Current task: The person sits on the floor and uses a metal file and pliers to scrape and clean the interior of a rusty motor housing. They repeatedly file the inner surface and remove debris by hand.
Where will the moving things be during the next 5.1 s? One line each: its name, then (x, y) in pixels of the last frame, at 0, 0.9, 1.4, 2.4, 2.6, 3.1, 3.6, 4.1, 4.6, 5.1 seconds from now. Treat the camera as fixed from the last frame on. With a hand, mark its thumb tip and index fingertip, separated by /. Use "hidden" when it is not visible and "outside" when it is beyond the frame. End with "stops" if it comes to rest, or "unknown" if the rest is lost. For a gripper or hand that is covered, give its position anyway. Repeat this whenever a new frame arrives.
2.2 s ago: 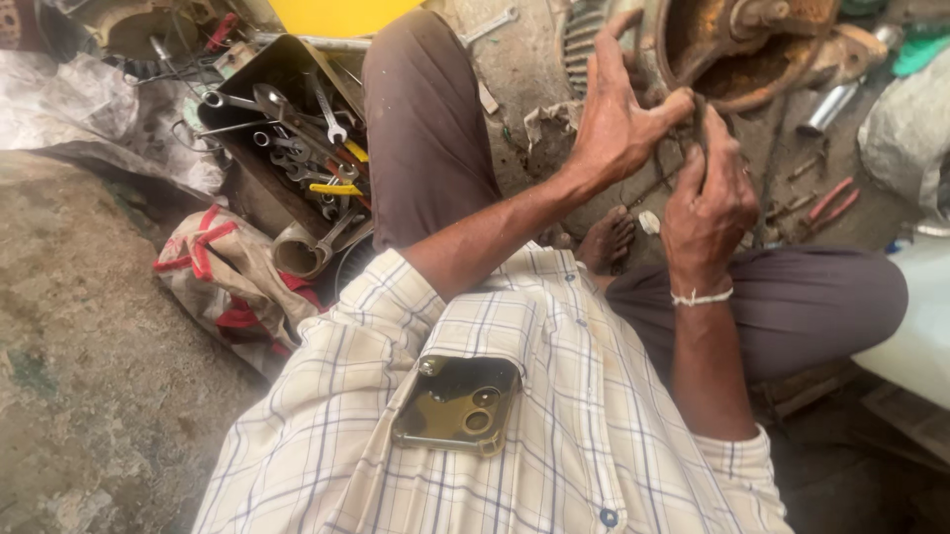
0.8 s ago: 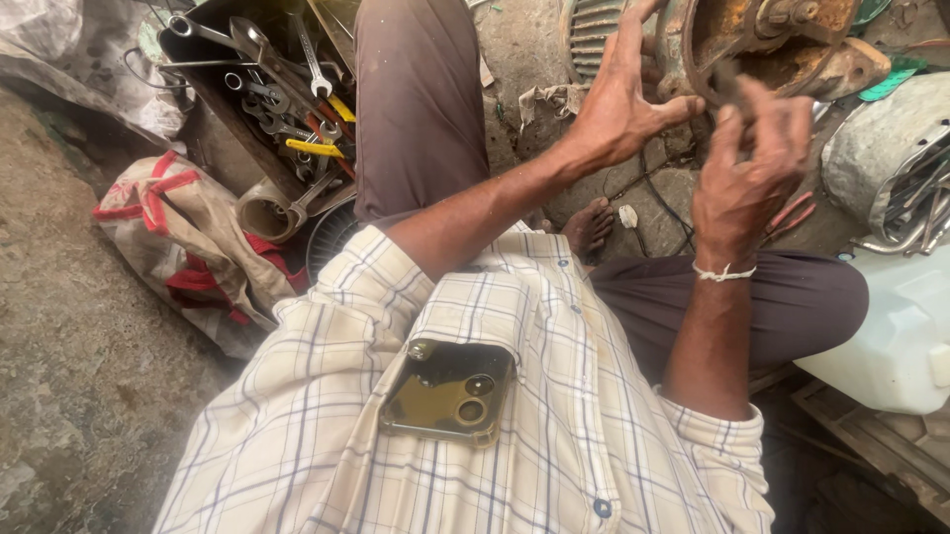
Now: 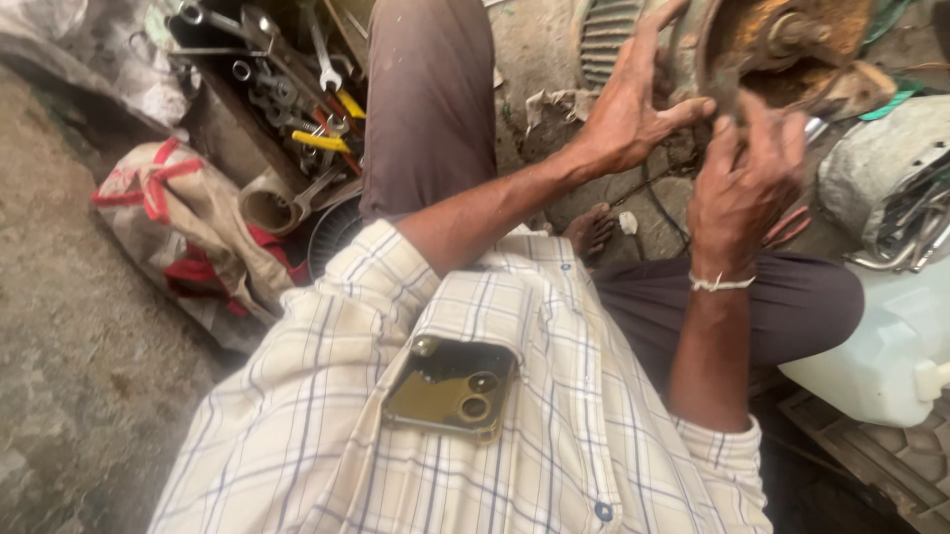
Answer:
rusty motor housing: (763, 47) (774, 49) hidden hidden (758, 57) (770, 69) (803, 48) (795, 47) (803, 48) (762, 78)
small flat metal file: (726, 92) (736, 84) (742, 92) (717, 127) (760, 139) (744, 125) hidden hidden hidden (736, 95)
left hand: (707, 108)/(673, 1) (708, 16)/outside unknown
right hand: (734, 103)/(744, 78) (743, 118)/(757, 92) (731, 112)/(743, 83) (723, 143)/(740, 121) (749, 165)/(767, 154) (737, 157)/(758, 137) (736, 111)/(757, 83) (728, 126)/(766, 80) (740, 120)/(769, 84) (732, 127)/(766, 88)

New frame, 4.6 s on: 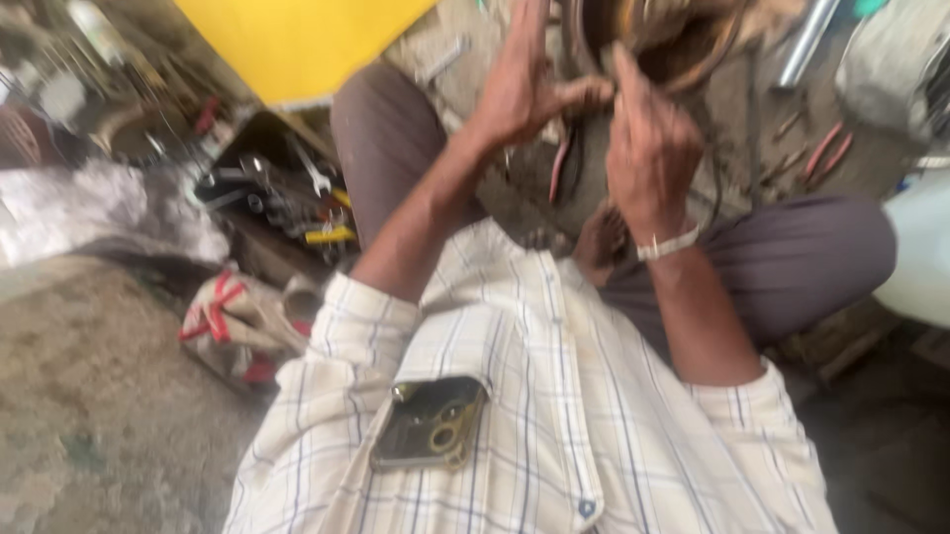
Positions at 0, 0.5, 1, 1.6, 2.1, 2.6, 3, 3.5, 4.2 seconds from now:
rusty motor housing: (656, 33) (639, 68) (641, 71) (644, 73) (631, 65) (628, 64) (620, 70) (616, 68) (618, 61)
small flat metal file: hidden (613, 95) (635, 123) (606, 71) (622, 102) (704, 123) (683, 132) (685, 127) (681, 115)
left hand: (605, 104)/outside (595, 113)/(554, 17) (592, 116)/(554, 22) (598, 116)/(568, 6) (597, 116)/outside (596, 115)/outside (591, 119)/outside (601, 100)/outside (593, 82)/outside
right hand: (628, 115)/(630, 79) (627, 122)/(632, 82) (630, 124)/(635, 86) (636, 106)/(638, 68) (658, 121)/(657, 89) (702, 149)/(708, 137) (693, 150)/(695, 145) (687, 149)/(698, 137) (684, 140)/(696, 130)

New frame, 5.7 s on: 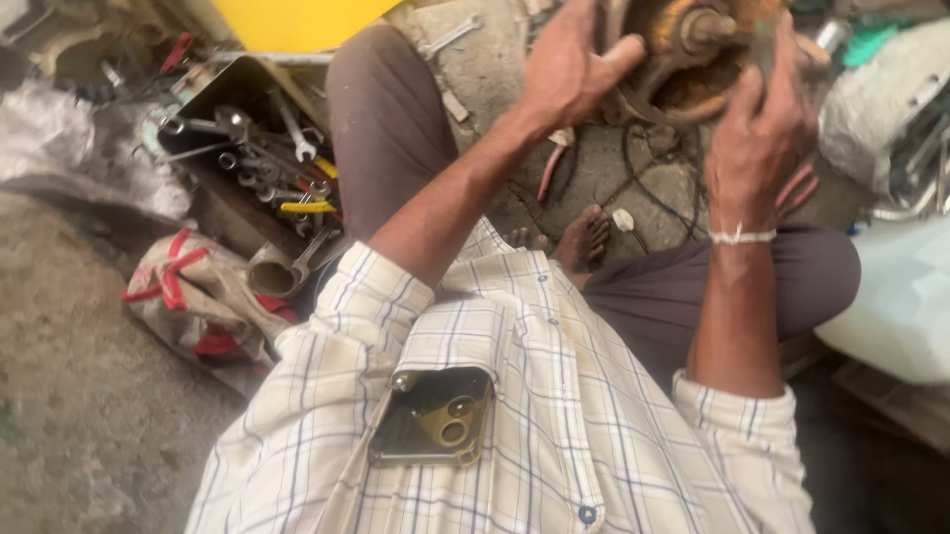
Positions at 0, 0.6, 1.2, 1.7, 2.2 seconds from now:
small flat metal file: (763, 47) (772, 39) (769, 14) (762, 39) (754, 22)
left hand: (637, 40)/outside (641, 47)/(612, 5) (640, 49)/outside (629, 43)/outside (627, 44)/outside
right hand: (766, 61)/(797, 0) (763, 68)/(796, 24) (763, 68)/(783, 30) (760, 55)/(780, 17) (757, 48)/(781, 12)

